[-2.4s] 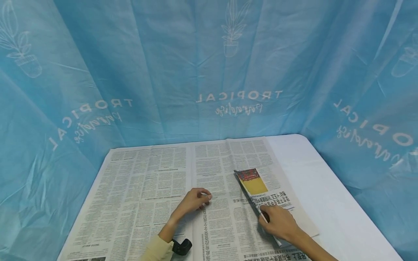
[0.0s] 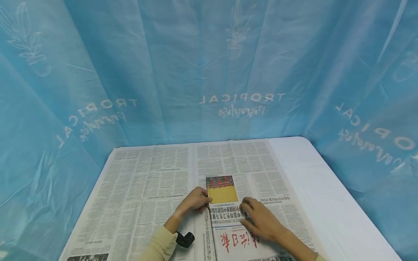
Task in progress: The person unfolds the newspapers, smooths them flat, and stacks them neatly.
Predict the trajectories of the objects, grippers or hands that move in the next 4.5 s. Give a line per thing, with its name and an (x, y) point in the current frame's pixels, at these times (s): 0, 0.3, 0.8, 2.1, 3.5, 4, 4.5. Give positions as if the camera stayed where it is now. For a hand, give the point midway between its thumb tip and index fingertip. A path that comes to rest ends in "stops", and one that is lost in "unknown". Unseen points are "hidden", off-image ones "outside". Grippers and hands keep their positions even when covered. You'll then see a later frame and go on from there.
newspaper with red masthead and yellow photo: (233, 215) (223, 218) (216, 218) (216, 216) (216, 204) stops
left hand: (212, 201) (199, 202) (191, 199) (198, 180) (197, 172) (193, 167) (191, 168)
right hand: (240, 215) (241, 211) (237, 211) (237, 212) (235, 197) (239, 188) (234, 198)

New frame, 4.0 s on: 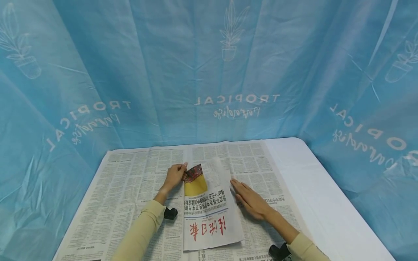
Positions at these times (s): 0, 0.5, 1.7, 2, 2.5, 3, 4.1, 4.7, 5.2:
newspaper with red masthead and yellow photo: (210, 204) (209, 207) (200, 211) (199, 209) (201, 205) stops
left hand: (189, 169) (186, 170) (162, 194) (156, 189) (156, 180) (158, 183) (158, 193) stops
right hand: (235, 190) (230, 200) (232, 200) (237, 198) (244, 195) (246, 194) stops

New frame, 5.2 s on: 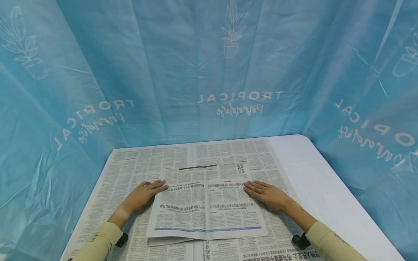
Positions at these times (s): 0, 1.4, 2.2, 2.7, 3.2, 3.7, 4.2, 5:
newspaper with red masthead and yellow photo: (206, 203) (204, 201) (209, 202) (208, 199) (208, 195) (208, 193) stops
left hand: (163, 190) (164, 187) (162, 193) (152, 186) (162, 179) (165, 184) (165, 187) (165, 188)
right hand: (250, 193) (245, 192) (254, 191) (259, 180) (257, 171) (250, 180) (251, 183) (252, 184)

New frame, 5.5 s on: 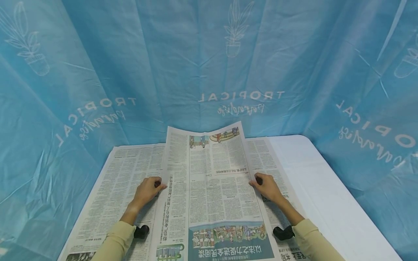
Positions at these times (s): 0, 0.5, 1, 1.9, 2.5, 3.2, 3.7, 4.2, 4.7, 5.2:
left hand: (164, 188) (164, 189) (163, 190) (164, 185) (191, 174) (232, 168) (246, 166) (240, 166) (231, 166) (219, 166)
right hand: (253, 185) (252, 184) (253, 184) (256, 197) (263, 202) (257, 202) (258, 202) (261, 200) (256, 191) (256, 194)

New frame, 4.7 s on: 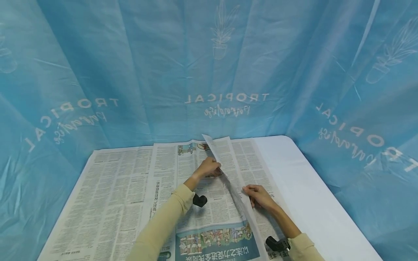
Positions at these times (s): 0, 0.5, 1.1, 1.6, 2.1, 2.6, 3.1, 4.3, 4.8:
newspaper with red masthead and yellow photo: (199, 194) (201, 194) (200, 194) (200, 194) (201, 194) (203, 194) (201, 194) (188, 197) (182, 197)
left hand: (219, 167) (207, 167) (194, 167) (175, 167) (175, 170) (170, 181) (162, 187) (126, 197) (107, 202)
right hand: (244, 192) (243, 194) (242, 184) (243, 183) (245, 181) (247, 181) (248, 181) (254, 184) (258, 183)

